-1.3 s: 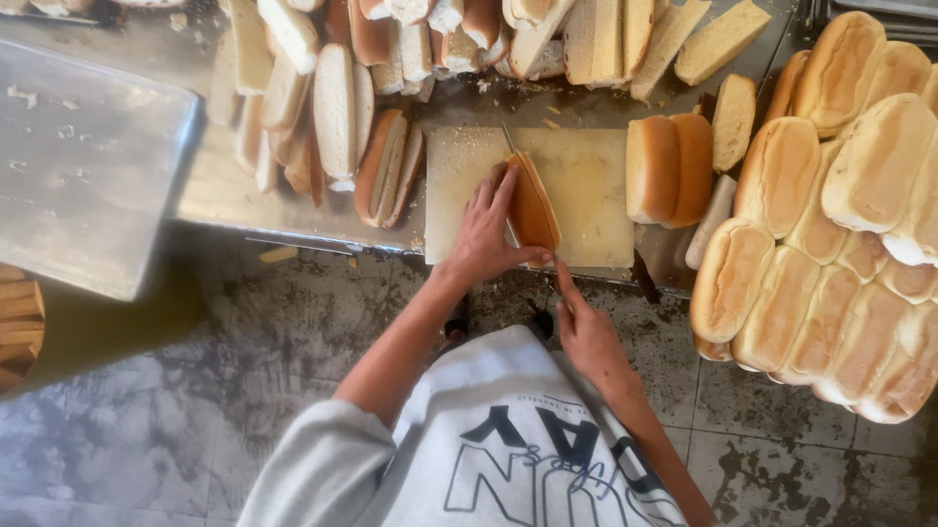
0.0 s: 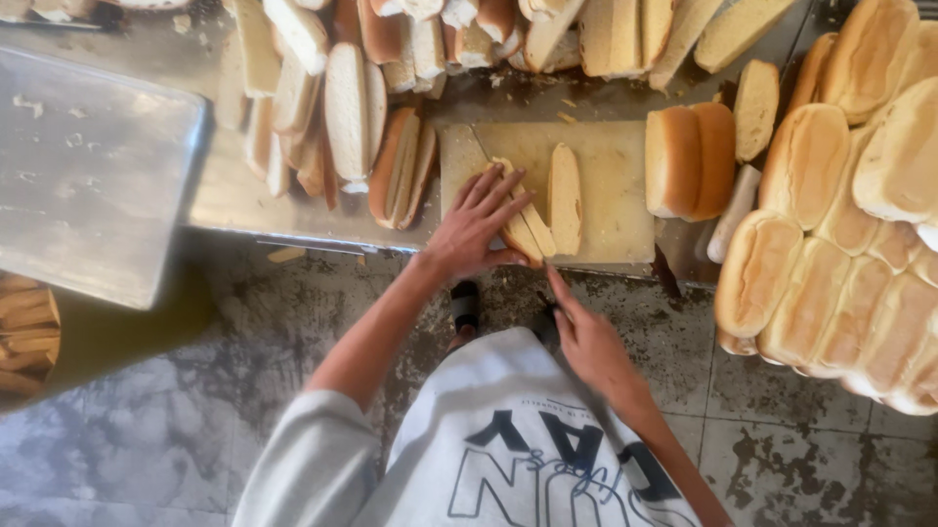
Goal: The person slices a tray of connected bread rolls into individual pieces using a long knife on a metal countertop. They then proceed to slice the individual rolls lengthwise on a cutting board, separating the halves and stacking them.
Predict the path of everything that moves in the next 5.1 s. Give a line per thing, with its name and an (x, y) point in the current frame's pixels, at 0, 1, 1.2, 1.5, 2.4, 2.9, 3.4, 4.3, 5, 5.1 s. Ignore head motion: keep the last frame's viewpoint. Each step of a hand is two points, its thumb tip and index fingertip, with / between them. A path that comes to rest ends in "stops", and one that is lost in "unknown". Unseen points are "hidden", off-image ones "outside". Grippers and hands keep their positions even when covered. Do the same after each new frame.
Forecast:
long bread knife: (522, 218) (736, 203) (693, 191) (751, 224) (590, 259) (568, 218) (573, 233) (541, 232) (533, 223) (552, 255)
golden bread roll: (525, 220) outside outside outside stops
golden bread roll: (673, 162) (673, 162) (673, 162) (673, 162) (540, 196) (546, 205) (549, 202) (525, 208) (539, 217) (536, 211)
left hand: (525, 266)/(536, 188) (362, 61)/outside (369, 24)/outside (586, 133)/(562, 97) (558, 230)/(519, 150) (560, 239)/(527, 155) (563, 245)/(527, 155) (537, 260)/(495, 174) (541, 268)/(544, 184) (534, 268)/(540, 184)
right hand: (557, 320)/(558, 271) (661, 332)/(705, 295) (644, 336)/(684, 297) (686, 349)/(730, 310) (619, 373)/(622, 320) (591, 325)/(598, 273) (598, 334)/(602, 284) (576, 344)/(578, 294) (569, 322)/(566, 274) (592, 355)/(588, 306)

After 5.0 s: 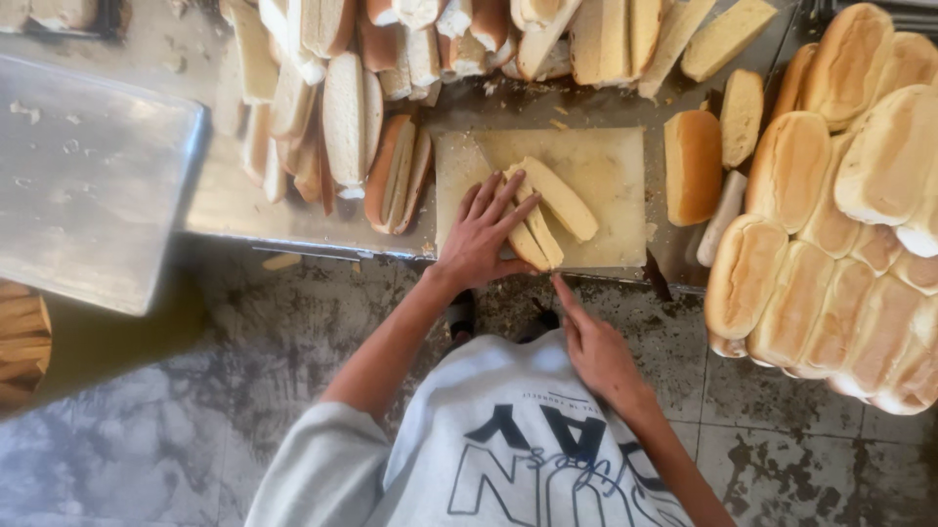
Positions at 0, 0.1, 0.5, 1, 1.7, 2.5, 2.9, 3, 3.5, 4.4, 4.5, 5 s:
long bread knife: (528, 228) (547, 260) (635, 238) (665, 171) (846, 232) (567, 247) (514, 166) (526, 196) (548, 236) (486, 198) (470, 175) (499, 199)
golden bread roll: (533, 222) (530, 217) (561, 208) outside outside stops
golden bread roll: (692, 167) (692, 167) (692, 167) (692, 167) (703, 153) (516, 200) (515, 201) (519, 204) (522, 200) (488, 207) (486, 201) (503, 200)
left hand: (536, 273)/(538, 191) (530, 273)/(534, 191) (527, 238)/(545, 189) outside (735, 133)/(677, 87) (528, 232)/(483, 150) (534, 244)/(491, 150) (535, 245)/(491, 150) (537, 241)/(491, 148) (505, 255)/(454, 172) (504, 254)/(453, 169) (514, 261)/(506, 175)
right hand: (565, 325)/(561, 278) (589, 357)/(583, 310) (648, 356)/(665, 317) (629, 315)/(664, 270) (735, 348)/(781, 316) (602, 363)/(606, 309) (546, 273)/(547, 219) (556, 300)/(558, 248) (571, 324)/(574, 274) (529, 304)/(525, 249) (517, 283)/(512, 230) (534, 298)/(532, 250)

